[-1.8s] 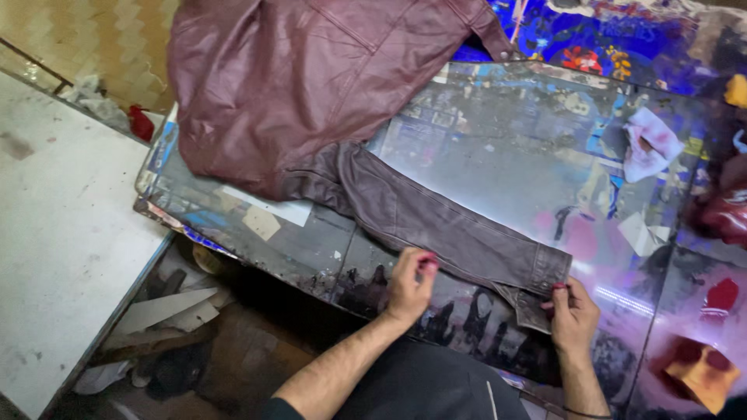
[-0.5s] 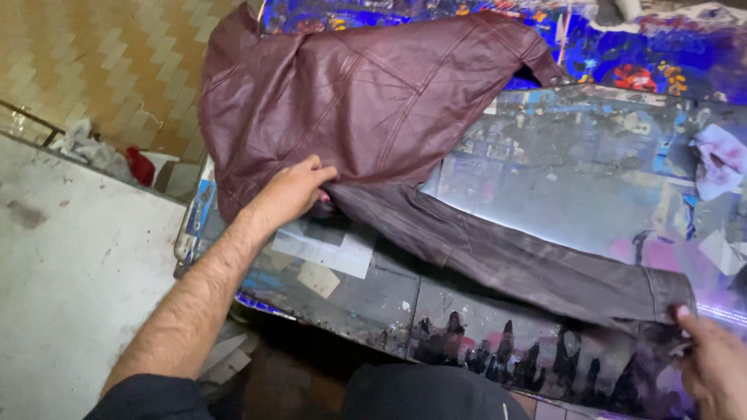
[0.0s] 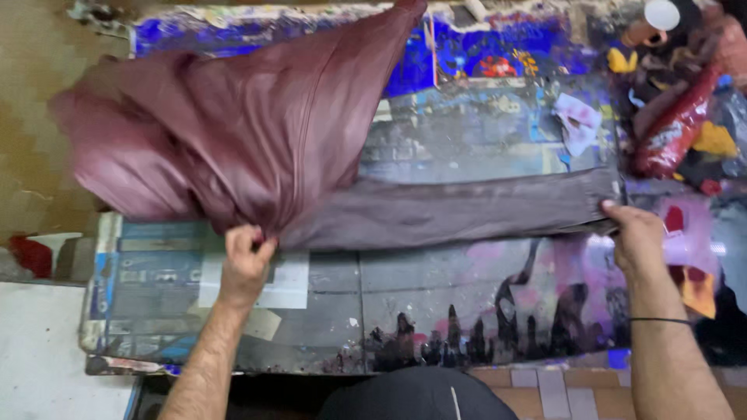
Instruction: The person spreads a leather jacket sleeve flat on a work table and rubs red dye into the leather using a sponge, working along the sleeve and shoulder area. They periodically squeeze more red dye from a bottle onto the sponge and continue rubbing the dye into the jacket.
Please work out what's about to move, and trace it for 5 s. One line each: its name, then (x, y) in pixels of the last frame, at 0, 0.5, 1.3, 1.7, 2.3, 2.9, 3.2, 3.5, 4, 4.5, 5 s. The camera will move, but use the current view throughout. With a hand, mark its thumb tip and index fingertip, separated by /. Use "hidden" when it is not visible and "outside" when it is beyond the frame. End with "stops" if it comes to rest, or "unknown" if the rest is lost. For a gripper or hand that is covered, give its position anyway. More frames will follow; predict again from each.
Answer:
maroon leather jacket: (274, 157) (294, 195) (293, 204) (285, 208) (291, 218) (291, 214) (285, 203) (284, 207) (284, 208) (279, 202) (279, 194)
left hand: (268, 244)/(277, 235) (268, 306)/(284, 294) (278, 314)/(302, 293) (272, 343)/(301, 312) (460, 305)/(481, 274) (500, 299)/(520, 272) (501, 303)/(520, 276) (371, 303)/(380, 263) (358, 318)/(363, 272) (451, 330)/(476, 293) (448, 324)/(470, 294)
right hand: (602, 199)/(604, 205) (577, 248)/(583, 246) (596, 251)/(599, 247) (588, 249)/(588, 243) (583, 237)/(581, 227) (573, 251)/(574, 234) (519, 254)/(526, 225) (518, 264)/(533, 228) (516, 265)/(536, 224) (510, 261)/(531, 223) (466, 335)/(480, 294)

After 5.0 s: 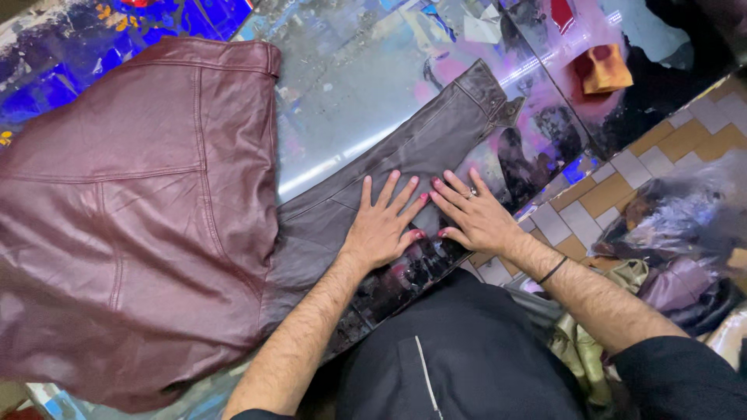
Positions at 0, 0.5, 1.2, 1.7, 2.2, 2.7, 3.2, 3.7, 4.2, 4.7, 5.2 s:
maroon leather jacket: (181, 228) (185, 222) (196, 218) (207, 222) (203, 221) (214, 218) (218, 213) (221, 196) stops
dye-stained yellow sponge: (602, 70) (602, 70) (602, 70) (602, 70) (602, 70) (596, 70) (608, 86) (508, 133) (485, 148) (468, 166) (516, 124)
left hand: (420, 237)/(423, 198) (412, 195)/(413, 161) (446, 173)/(452, 141) (446, 179)/(454, 147) (455, 170)/(453, 154) (464, 165)/(475, 139) (462, 169)/(475, 137) (455, 173)/(478, 130) (450, 183)/(477, 121) stops
right hand: (442, 235)/(432, 193) (438, 244)/(430, 195) (471, 158)/(457, 137) (493, 119)/(497, 90) (495, 112)/(490, 104) (580, 84)/(606, 55) (592, 99)/(605, 82) (509, 156)/(508, 138) (487, 165)/(482, 152) (479, 174)/(474, 161) (502, 145)/(503, 129)

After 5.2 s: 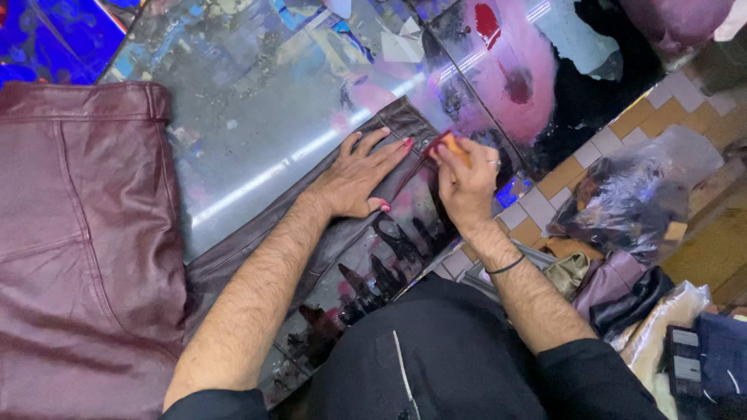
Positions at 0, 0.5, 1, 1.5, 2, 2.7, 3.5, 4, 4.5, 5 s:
maroon leather jacket: (117, 257) (117, 257) (113, 265) (146, 257) (150, 268) (149, 282) (148, 297) (150, 293) (143, 287) (142, 290)
dye-stained yellow sponge: (447, 147) (435, 140) (432, 136) (520, 90) (521, 90) (453, 95) (391, 97) (414, 130) (428, 147) (397, 101)
left hand: (384, 211)/(408, 143) (384, 212)/(409, 142) (383, 213)/(408, 146) (397, 200)/(408, 159) (396, 195)/(405, 156) (388, 165)/(370, 113) (396, 162)/(351, 110) (402, 170)/(370, 117) stops
right hand: (436, 168)/(435, 153) (441, 153)/(437, 140) (442, 146)/(439, 132) (513, 104)/(514, 87) (513, 101)/(511, 89) (471, 110)/(465, 94) (409, 98)/(395, 103) (431, 124)/(418, 130) (447, 140)/(432, 144) (401, 108)/(394, 106)

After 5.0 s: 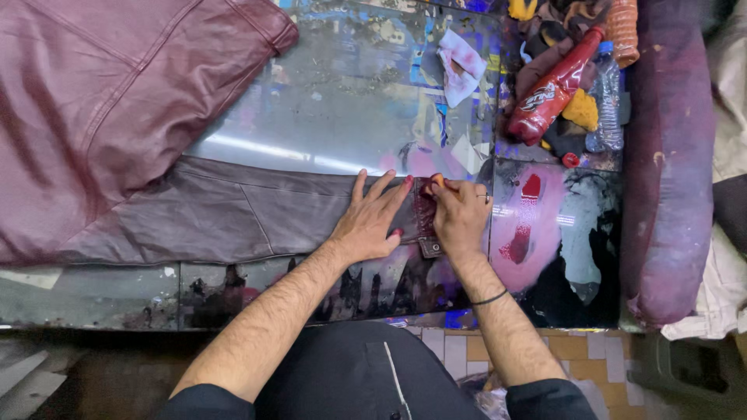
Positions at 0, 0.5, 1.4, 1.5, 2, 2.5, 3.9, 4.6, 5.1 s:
maroon leather jacket: (128, 140) (128, 150) (139, 161) (143, 159) (154, 156) (152, 152) (139, 144) (125, 136) (137, 120)
dye-stained yellow sponge: (437, 186) (438, 180) (433, 220) (435, 227) (439, 238) (457, 226) (445, 201) (405, 229) (449, 190)
left hand: (396, 237)/(408, 178) (401, 237)/(408, 175) (410, 241)/(420, 178) (412, 242)/(423, 178) (415, 244)/(428, 182) (388, 242)/(406, 191) (363, 253)/(368, 190) (352, 252)/(364, 203) (345, 251)/(358, 206)
right hand: (434, 192)/(431, 187) (442, 200)/(430, 192) (434, 240)/(423, 226) (441, 245)/(430, 236) (456, 255)/(435, 244) (459, 239)/(454, 230) (440, 216)/(433, 206) (415, 247)/(404, 235) (442, 202)/(444, 192)

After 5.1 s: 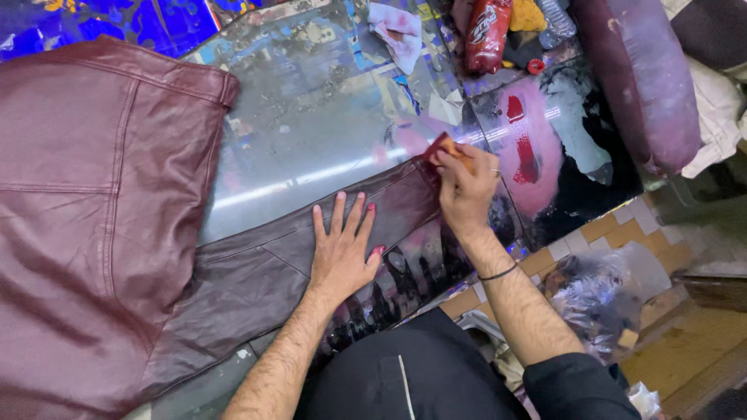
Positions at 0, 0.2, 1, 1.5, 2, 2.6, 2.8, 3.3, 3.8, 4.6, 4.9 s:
maroon leather jacket: (134, 239) (130, 237) (125, 243) (129, 244) (127, 243) (133, 249) (135, 252) (144, 259) stops
dye-stained yellow sponge: (444, 150) (424, 151) (428, 178) (441, 185) (451, 181) (448, 189) (448, 185) (453, 201) (454, 186) (451, 188) (458, 187)
left hand: (380, 253)/(370, 207) (378, 251)/(368, 207) (392, 229)/(377, 190) (393, 231)/(379, 188) (394, 232)/(386, 192) (403, 234)/(411, 194) (417, 220)/(406, 172) (421, 221)/(405, 166) (421, 223)/(407, 167) stops
right hand: (443, 165)/(441, 155) (430, 163)/(423, 160) (437, 187)/(426, 183) (453, 202)/(439, 195) (461, 201)/(446, 190) (452, 202)/(439, 197) (456, 199)/(447, 192) (469, 213)/(452, 210) (460, 202)/(451, 193) (454, 202)/(441, 193) (463, 201)/(454, 191)

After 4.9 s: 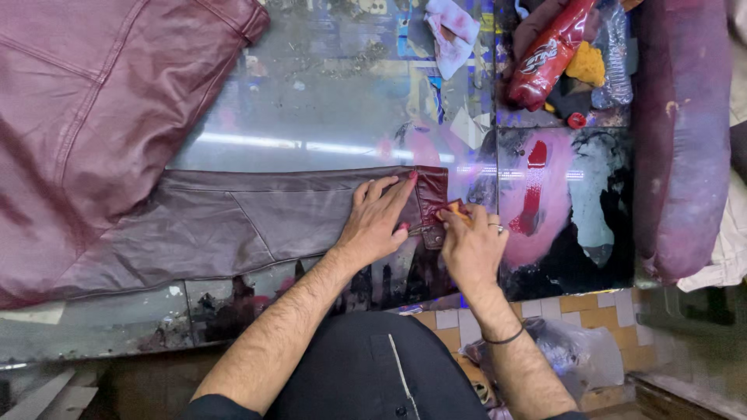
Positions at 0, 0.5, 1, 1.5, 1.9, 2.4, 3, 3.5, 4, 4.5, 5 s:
maroon leather jacket: (111, 163) (114, 167) (111, 170) (111, 171) (111, 170) (112, 168) (112, 165) (117, 162) (117, 162) (137, 157) (136, 150)
dye-stained yellow sponge: (453, 210) (437, 203) (433, 176) (429, 166) (443, 187) (444, 174) (426, 161) (447, 184) (456, 207) (517, 196) (533, 177)
left hand: (402, 230)/(413, 175) (403, 230)/(409, 174) (404, 229)/(408, 173) (406, 229)/(407, 172) (404, 228)/(404, 171) (403, 230)/(404, 171) (403, 230)/(400, 168) (402, 229)/(403, 169) (401, 231)/(404, 169) (397, 225)/(402, 176) (391, 222)/(393, 172)
right hand: (452, 226)/(448, 213) (434, 214)/(436, 206) (429, 187)/(431, 185) (432, 181)/(428, 175) (441, 202)/(438, 194) (440, 188)/(437, 180) (432, 176)/(425, 170) (455, 199)/(450, 191) (459, 224)/(452, 213) (506, 214)/(514, 202) (527, 185)/(532, 176)

